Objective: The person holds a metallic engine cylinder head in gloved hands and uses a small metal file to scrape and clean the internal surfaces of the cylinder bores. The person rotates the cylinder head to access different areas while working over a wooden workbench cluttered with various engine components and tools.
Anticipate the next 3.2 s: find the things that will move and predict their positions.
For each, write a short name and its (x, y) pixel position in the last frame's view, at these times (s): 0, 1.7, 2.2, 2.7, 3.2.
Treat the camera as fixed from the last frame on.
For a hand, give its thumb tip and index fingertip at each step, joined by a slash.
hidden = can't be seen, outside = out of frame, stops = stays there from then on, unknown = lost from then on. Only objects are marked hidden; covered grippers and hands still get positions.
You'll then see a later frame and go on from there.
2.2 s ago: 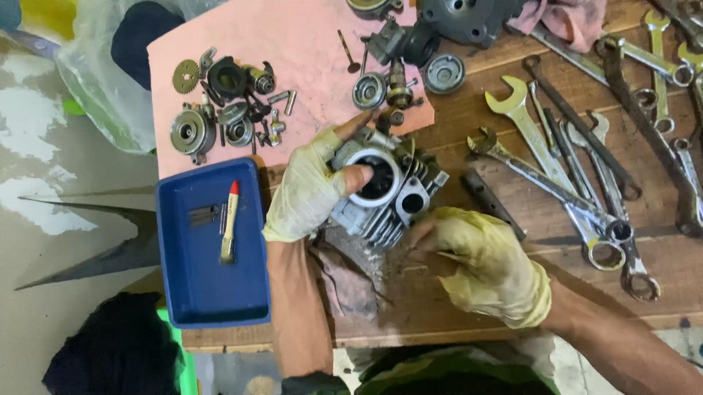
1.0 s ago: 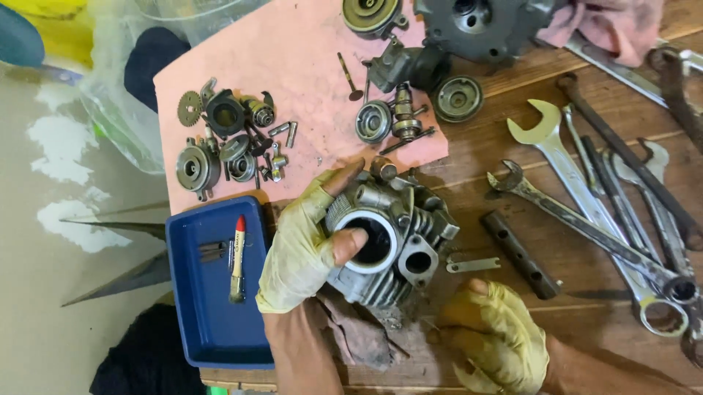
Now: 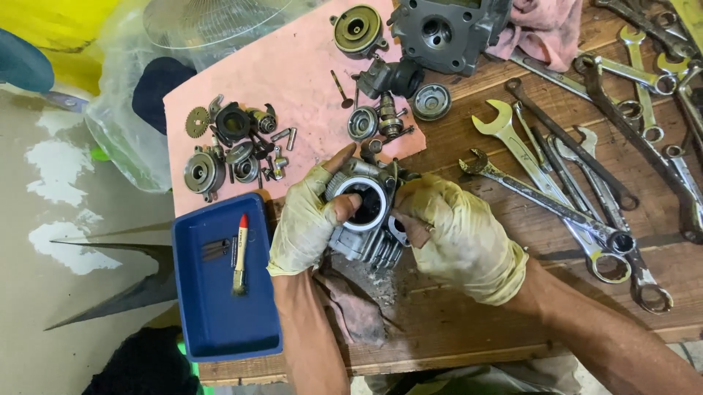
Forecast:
right hand: (397, 222)/(398, 211) (426, 253)/(417, 257) (425, 278)/(411, 276) (424, 267)/(440, 271) (425, 266)/(415, 266)

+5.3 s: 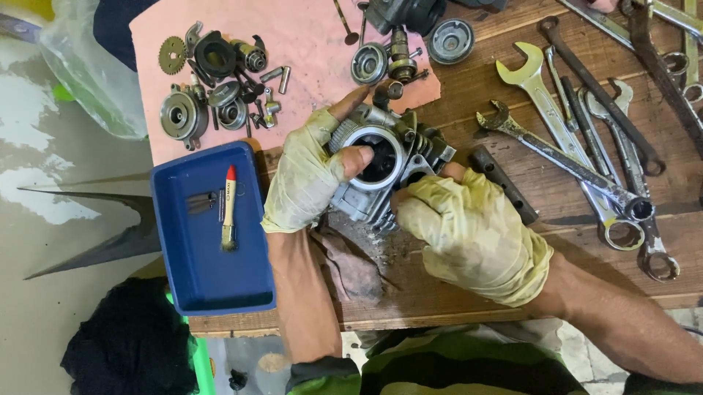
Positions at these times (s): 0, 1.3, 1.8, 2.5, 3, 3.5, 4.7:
finned metal cylinder head: (387, 170) (386, 171) (388, 169) (386, 171) (399, 157) (402, 156) (410, 164)
left hand: (366, 148)/(364, 88) (367, 149)/(362, 91) (366, 148)/(363, 92) (368, 150)/(365, 91) (381, 141)/(368, 83) (386, 140)/(368, 86) (394, 150)/(381, 87)
right hand: (438, 229)/(398, 209) (422, 226)/(413, 226) (423, 215)/(416, 218) (467, 154)/(469, 159) (469, 171)/(471, 174) (458, 192)/(491, 156) (484, 217)/(483, 196)

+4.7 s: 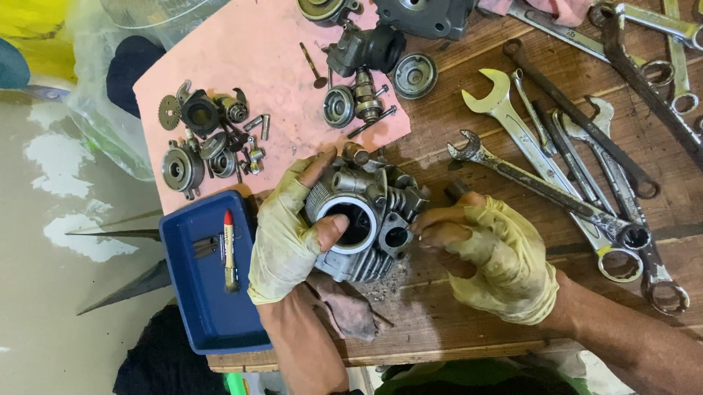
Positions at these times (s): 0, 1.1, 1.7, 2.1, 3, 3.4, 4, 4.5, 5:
small thin metal file: hidden hidden (446, 241) (453, 234) (470, 217) (474, 216) (450, 206) (465, 198) (454, 217)
right hand: (444, 271)/(443, 248) (448, 214)/(413, 216) (438, 260)/(438, 241) (448, 234)/(438, 207) (457, 216)/(465, 212) (470, 219)/(481, 216) (431, 216)/(436, 201) (425, 225)/(451, 191) (417, 234)/(424, 216)

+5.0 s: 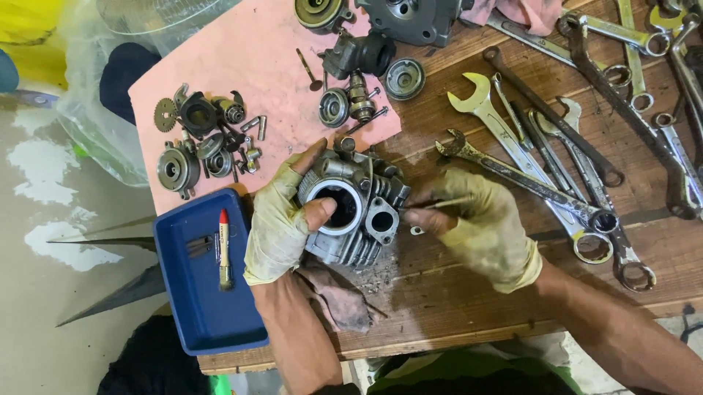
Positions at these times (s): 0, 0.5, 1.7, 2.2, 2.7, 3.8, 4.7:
small thin metal file: (439, 204) hidden hidden hidden hidden hidden (429, 233)
right hand: (406, 221)/(412, 204) (414, 220)/(417, 214) (421, 229)/(415, 208) (417, 228)/(409, 213) (395, 224)/(387, 204) (402, 220)/(404, 190) (418, 287)/(405, 217)

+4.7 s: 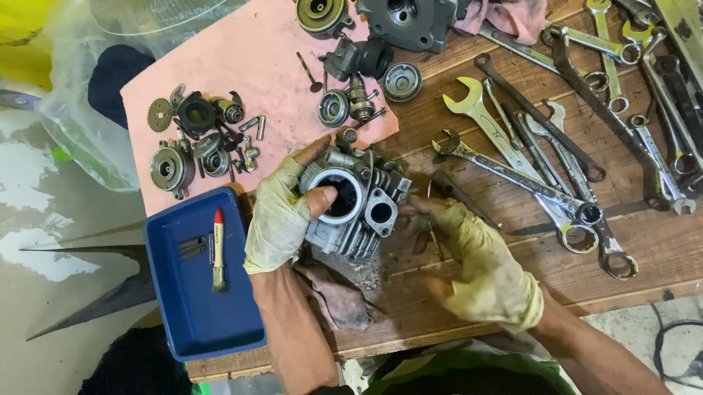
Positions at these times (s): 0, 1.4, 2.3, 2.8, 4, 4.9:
right hand: (422, 275)/(409, 207) (406, 204)/(407, 210) (406, 203)/(404, 206) (405, 202)/(402, 208) (397, 200)/(402, 189) (398, 220)/(407, 217)

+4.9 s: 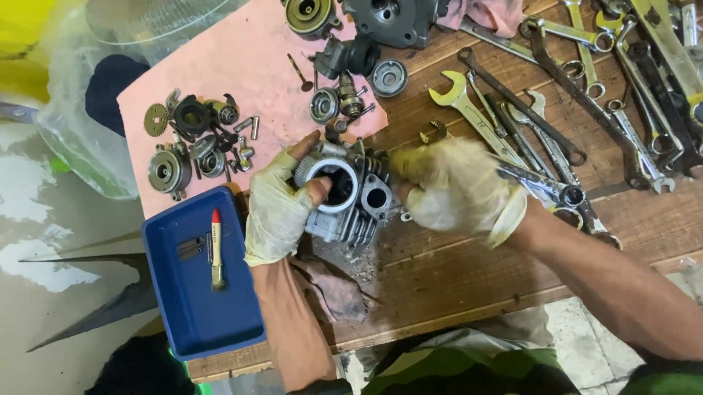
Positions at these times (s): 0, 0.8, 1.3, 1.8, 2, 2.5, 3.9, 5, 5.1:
finned metal cylinder head: (347, 191) (361, 152) (349, 142) (346, 189) (338, 195) (336, 200) (342, 199) stops
small thin metal file: hidden hidden hidden (468, 228) (456, 212) (412, 187) (406, 192) hidden hidden
left hand: (328, 182)/(320, 135) (346, 152)/(336, 119) (326, 141)/(324, 118) (325, 176)/(320, 125) (317, 180)/(317, 128) (325, 183)/(319, 133) (331, 183)/(326, 131) stops
right hand: (389, 208)/(398, 206) (506, 232)/(479, 227) unknown

